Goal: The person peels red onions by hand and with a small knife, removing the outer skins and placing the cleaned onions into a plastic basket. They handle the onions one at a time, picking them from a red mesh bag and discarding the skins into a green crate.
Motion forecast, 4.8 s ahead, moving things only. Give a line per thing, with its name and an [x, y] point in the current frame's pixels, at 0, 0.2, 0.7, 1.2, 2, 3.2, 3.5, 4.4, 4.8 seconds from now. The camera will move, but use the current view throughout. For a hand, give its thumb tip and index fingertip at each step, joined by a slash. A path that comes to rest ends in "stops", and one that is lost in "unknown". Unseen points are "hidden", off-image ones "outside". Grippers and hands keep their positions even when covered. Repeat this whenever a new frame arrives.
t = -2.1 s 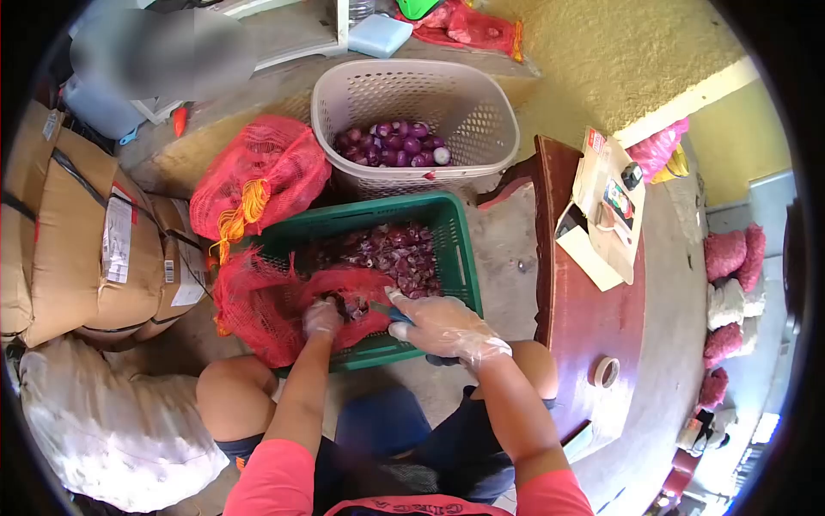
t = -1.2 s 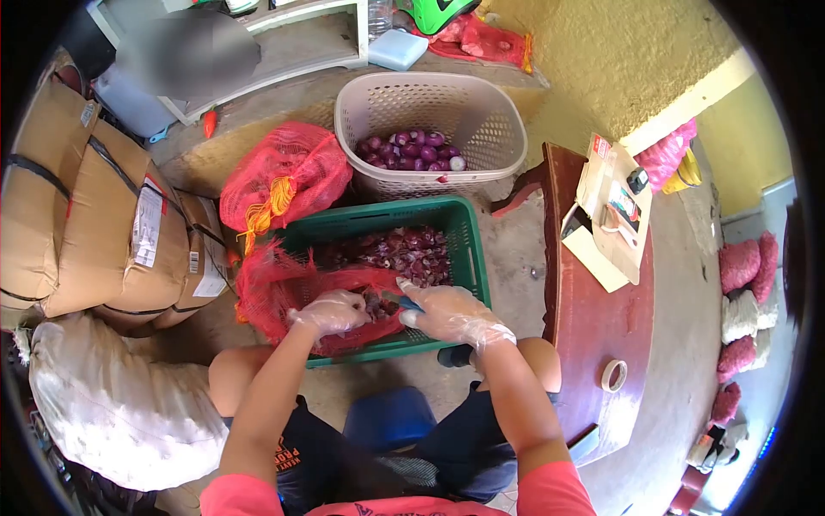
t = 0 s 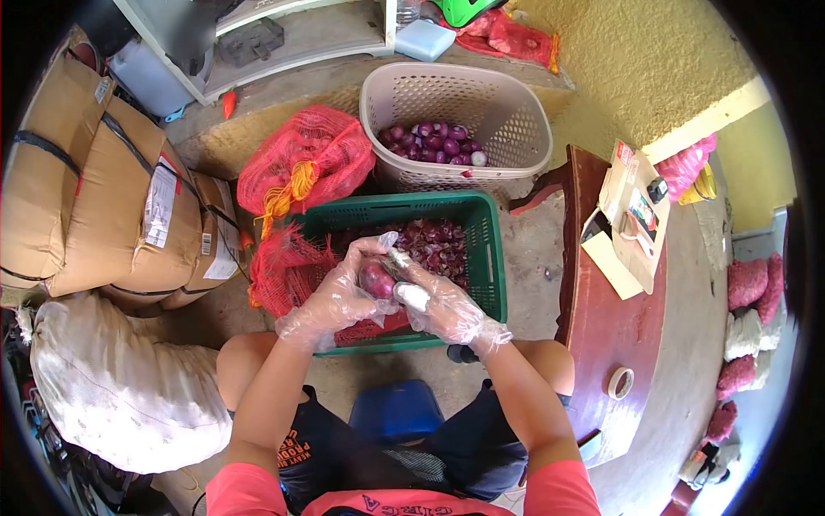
red onion: [376, 280] [376, 281] [376, 272] [378, 267] [370, 267] [391, 256] [387, 269] [383, 276] [384, 266]
small knife with blue handle: [400, 277] [395, 279] [402, 275] [407, 271] [393, 279] [417, 265] [409, 275] [410, 277] [416, 264]
left hand: [393, 308]/[383, 251] [393, 307]/[381, 250] [393, 295]/[381, 249] [393, 284]/[389, 244] [388, 292]/[384, 241] [404, 275]/[398, 233] [397, 286]/[394, 245] [380, 273]/[400, 251] [384, 267]/[397, 243]
right hand: [403, 292]/[395, 257] [400, 296]/[391, 262] [404, 288]/[393, 259] [404, 292]/[400, 251] [396, 301]/[385, 264] [410, 282]/[409, 245] [409, 296]/[406, 250] [408, 293]/[397, 257] [409, 281]/[403, 244]

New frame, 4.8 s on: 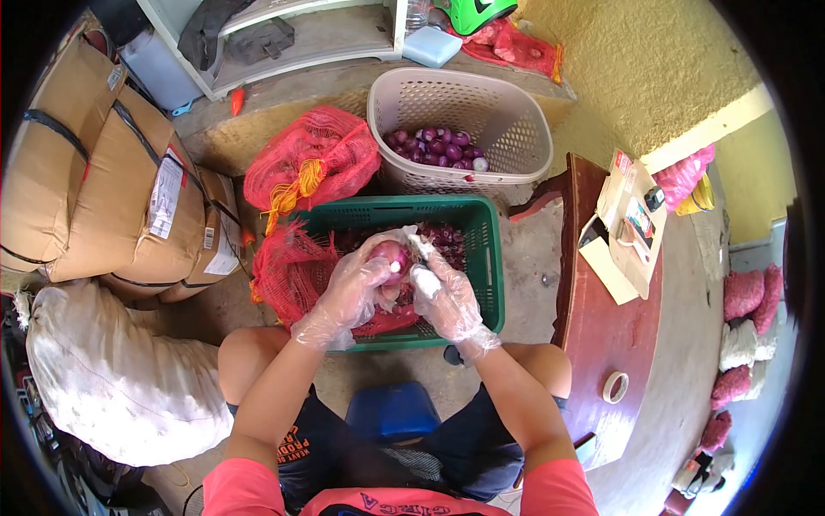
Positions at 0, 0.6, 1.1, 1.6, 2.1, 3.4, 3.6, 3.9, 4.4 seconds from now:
red onion: [389, 262] [385, 263] [397, 300] [377, 276] [376, 268] [381, 266] [380, 277] [372, 284] [387, 281]
small knife with blue handle: [420, 261] [445, 254] [435, 278] [425, 282] [431, 272] [400, 275] [400, 279] [394, 288] [406, 279]
left hand: [390, 262]/[401, 240] [381, 265]/[393, 237] [403, 314]/[432, 267] [395, 285]/[390, 261] [384, 261]/[386, 245] [382, 266]/[394, 238] [375, 267]/[400, 251] [363, 257]/[407, 269] [389, 265]/[400, 248]
right hand: [413, 277]/[408, 241] [436, 262]/[450, 230] [432, 291]/[453, 244] [426, 303]/[442, 254] [425, 290]/[445, 241] [402, 292]/[398, 256] [401, 296]/[399, 261] [392, 300]/[390, 261] [404, 293]/[399, 255]

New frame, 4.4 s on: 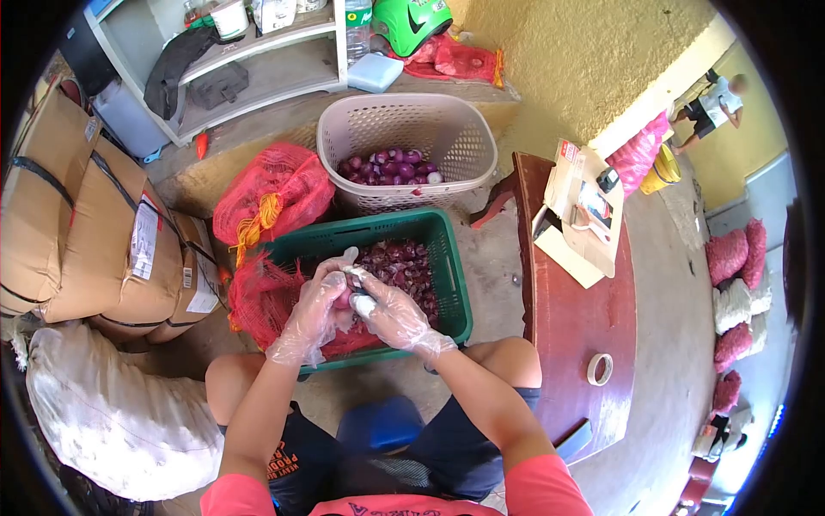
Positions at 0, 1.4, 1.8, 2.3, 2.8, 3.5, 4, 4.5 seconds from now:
red onion: [340, 293] [334, 298] [329, 282] [329, 281] [328, 281] [325, 281] [330, 284] [331, 295]
left hand: [339, 277]/[350, 262] [333, 277]/[352, 270] [347, 282]/[344, 267] [346, 284]/[342, 270] [344, 284]/[342, 271] [342, 282]/[343, 273] [346, 287]/[347, 272] [313, 261]/[346, 273]

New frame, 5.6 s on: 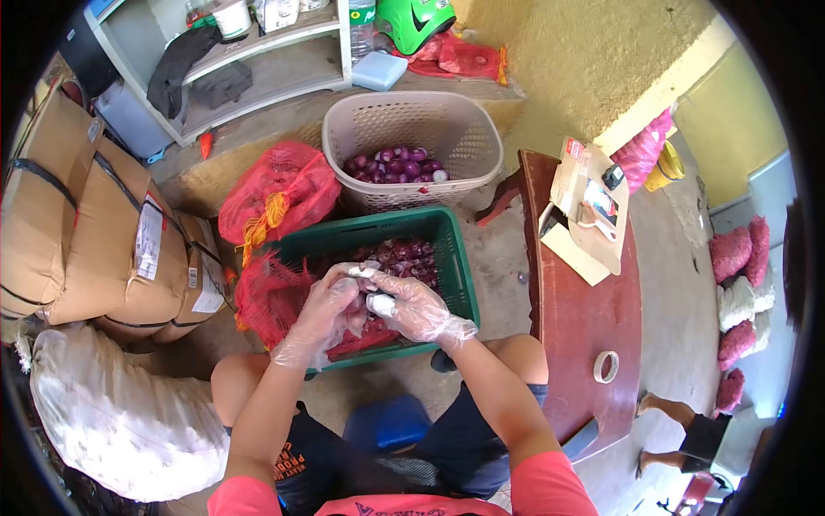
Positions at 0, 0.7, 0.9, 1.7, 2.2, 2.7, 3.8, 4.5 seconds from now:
red onion: [351, 295] [337, 292] [341, 284] [347, 275] [351, 275] [352, 281] stops
small knife with blue handle: [370, 289] [417, 248] [403, 259] [398, 278] [384, 288] [378, 289] [377, 284] [385, 280]
left hand: [351, 282]/[365, 267] [325, 288]/[339, 263] [345, 284]/[347, 260] [342, 280]/[350, 251] [334, 275]/[347, 248] [341, 273]/[357, 248] [358, 296]/[355, 251] [347, 292]/[354, 255]
right hand: [372, 302]/[356, 280] [410, 263]/[399, 230] [402, 273]/[396, 239] [398, 290]/[403, 249] [383, 305]/[382, 258] [384, 306]/[377, 270] [377, 298]/[366, 264] [387, 289]/[369, 269]

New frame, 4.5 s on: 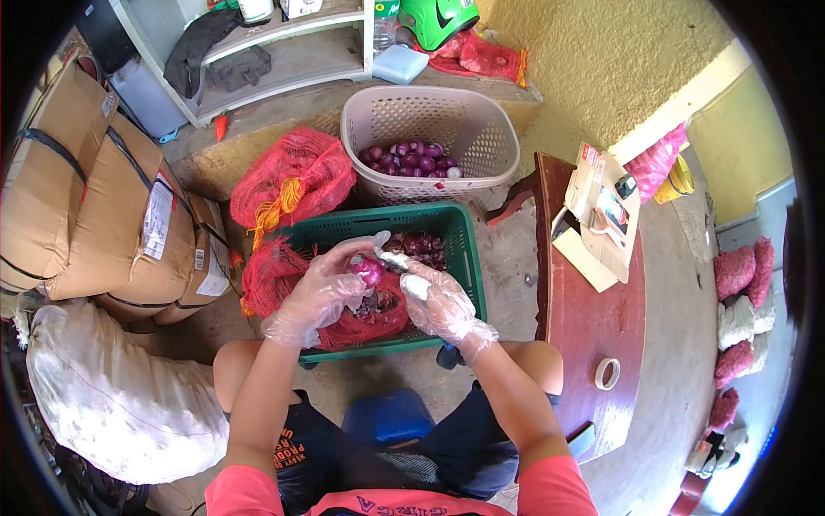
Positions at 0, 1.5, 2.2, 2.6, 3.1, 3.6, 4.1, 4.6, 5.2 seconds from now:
red onion: [366, 271] [360, 246] [363, 266] [371, 270] [380, 280] [361, 262] stops
small knife with blue handle: [401, 271] [396, 274] [393, 287] [394, 275] [413, 253] [418, 266] [392, 276] [387, 278] [393, 281]
left hand: [364, 281]/[372, 244] [360, 268]/[390, 239] [355, 255]/[361, 238] [367, 266]/[367, 244] [371, 284]/[378, 255] [364, 271]/[358, 236] [370, 278]/[358, 240] [369, 277]/[352, 240] [360, 273]/[346, 240]
right hand: [403, 280]/[385, 259] [394, 287]/[385, 255] [391, 297]/[399, 239] [393, 288]/[385, 248] [411, 264]/[404, 229] [409, 278]/[417, 245] [389, 295]/[388, 246] [385, 293]/[380, 250] [387, 296]/[387, 247]

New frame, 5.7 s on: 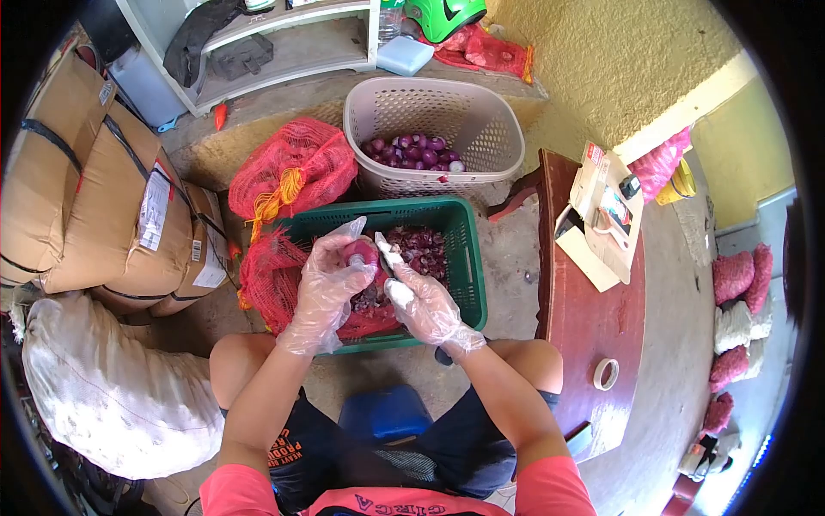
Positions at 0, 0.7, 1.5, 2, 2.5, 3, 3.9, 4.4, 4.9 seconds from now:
red onion: [360, 255] [356, 252] [365, 261] [363, 258] [356, 264] [366, 266] [366, 264] [367, 267] [372, 277]
left hand: [367, 275]/[353, 239] [354, 254]/[344, 231] [354, 259]/[362, 238] [357, 256]/[358, 236] [329, 240]/[369, 241] [355, 254]/[378, 238] [349, 255]/[372, 238] [357, 258]/[375, 242] [352, 267]/[380, 251]

